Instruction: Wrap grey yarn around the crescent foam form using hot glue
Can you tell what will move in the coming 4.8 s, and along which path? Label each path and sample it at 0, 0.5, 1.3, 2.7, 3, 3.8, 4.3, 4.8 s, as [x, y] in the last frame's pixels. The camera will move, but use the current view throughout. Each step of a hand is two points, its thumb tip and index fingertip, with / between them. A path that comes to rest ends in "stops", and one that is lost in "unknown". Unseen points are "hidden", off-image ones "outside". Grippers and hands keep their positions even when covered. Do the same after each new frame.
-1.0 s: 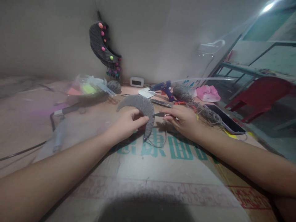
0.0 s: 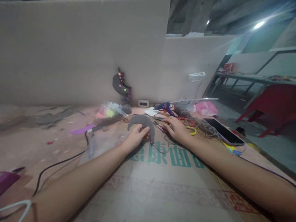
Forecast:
grey yarn-wrapped crescent form: [144, 120] [144, 118] [142, 117] [143, 115] [142, 114] [141, 116] stops
blue hot glue gun: [165, 107] [165, 107] [165, 107] [165, 107] [167, 106] [179, 107] [177, 132] [176, 132]
left hand: [151, 126]/[147, 132] [151, 124]/[145, 130] [148, 122]/[144, 129] [151, 125]/[149, 127] [149, 123]/[147, 126] stops
right hand: [165, 124]/[162, 121] [164, 125]/[161, 125] [154, 142]/[156, 144] [165, 119]/[166, 122] [169, 113]/[171, 107] [172, 114]/[172, 117] [172, 137]/[173, 135] unknown

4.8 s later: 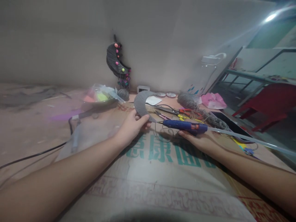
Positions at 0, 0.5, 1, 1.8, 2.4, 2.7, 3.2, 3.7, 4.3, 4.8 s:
grey yarn-wrapped crescent form: [140, 104] [140, 104] [140, 104] [139, 101] [140, 103] [139, 103] [135, 101] [140, 104] [134, 102] [144, 112]
blue hot glue gun: [186, 126] [185, 127] [185, 126] [194, 91] [167, 94] stops
left hand: [152, 116]/[147, 114] [152, 116]/[147, 115] [151, 116]/[147, 115] [151, 115]/[146, 114] [151, 115]/[147, 115] [152, 114]/[147, 115] [152, 113]/[148, 114] [153, 117]/[149, 118] [152, 117]/[150, 122] [152, 119]/[146, 107]

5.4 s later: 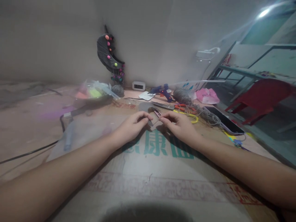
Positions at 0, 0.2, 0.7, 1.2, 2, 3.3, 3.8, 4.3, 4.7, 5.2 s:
grey yarn-wrapped crescent form: [143, 108] [145, 108] [146, 109] [145, 106] [145, 107] [147, 107] [146, 106] [143, 102] [138, 95] [140, 98]
left hand: [151, 120]/[152, 120] [155, 128]/[154, 120] [156, 128]/[153, 122] [155, 124]/[150, 118] [154, 117]/[153, 119] [154, 121]/[155, 120] [153, 119]/[153, 118] [152, 116]/[146, 102] [152, 116]/[148, 112] [150, 115]/[148, 112]
right hand: [161, 119]/[160, 122] [161, 118]/[161, 121] [162, 118]/[161, 122] [164, 122]/[163, 125] [164, 119]/[159, 117] [156, 127]/[156, 128] [160, 119]/[156, 123] [161, 120]/[158, 124] [159, 121]/[160, 124] [160, 121]/[159, 119]

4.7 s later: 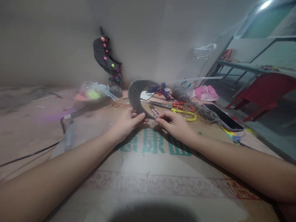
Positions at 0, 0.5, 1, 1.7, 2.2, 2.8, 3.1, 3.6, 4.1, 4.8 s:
grey yarn-wrapped crescent form: [135, 94] [137, 97] [138, 115] [146, 141] [134, 146] [133, 120] [129, 111] [138, 106] [142, 106] [141, 106]
small pink thread snips: [155, 112] [155, 112] [155, 112] [155, 112] [155, 112] [155, 112] [155, 112] [155, 112] [155, 112] [165, 94]
left hand: [148, 115]/[146, 111] [147, 114]/[145, 111] [149, 118]/[144, 113] [152, 118]/[153, 118] [153, 122]/[154, 116] [156, 124]/[156, 127] [153, 115]/[150, 125] [152, 118]/[149, 126] [152, 118]/[146, 126] [152, 121]/[147, 130]
right hand: [156, 120]/[157, 123] [157, 119]/[156, 118] [160, 110]/[158, 120] [155, 118]/[158, 121] [156, 122]/[157, 125] [156, 117]/[160, 123] [154, 116]/[158, 126] [153, 121]/[157, 129] [160, 113]/[157, 111] [171, 101]/[165, 97]

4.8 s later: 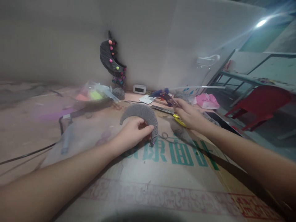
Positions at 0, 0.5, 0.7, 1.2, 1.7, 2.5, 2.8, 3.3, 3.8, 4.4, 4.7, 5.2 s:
small pink thread snips: [170, 101] [176, 124] [174, 128] [177, 130] [172, 129] [167, 132] [168, 133] [168, 133] [169, 133] [168, 134] [169, 131] [169, 135]
left hand: [155, 127]/[149, 135] [154, 128]/[149, 136] [154, 129]/[148, 137] [155, 128]/[148, 137] [155, 129]/[148, 138] [155, 131]/[149, 139] [156, 132]/[149, 140] [156, 133]/[150, 140] [156, 132]/[148, 140] [157, 132]/[149, 140] [157, 132]/[149, 140] [155, 130]/[149, 139]
right hand: [174, 108]/[168, 102] [175, 126]/[168, 125] [174, 128]/[166, 123] [171, 132]/[177, 133] [173, 128]/[171, 132] [171, 130]/[162, 125] [170, 132]/[162, 127] [170, 132]/[161, 128] [171, 133]/[162, 126] [169, 133]/[161, 128] [171, 131]/[162, 125] [170, 135]/[162, 129]

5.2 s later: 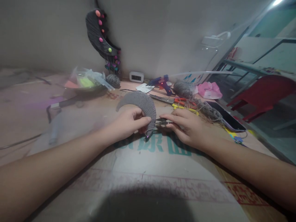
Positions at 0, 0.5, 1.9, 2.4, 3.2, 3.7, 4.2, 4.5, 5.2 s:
small pink thread snips: [166, 122] [165, 123] [165, 123] [164, 124] [166, 123] [165, 123] [166, 120] [167, 120] [169, 117]

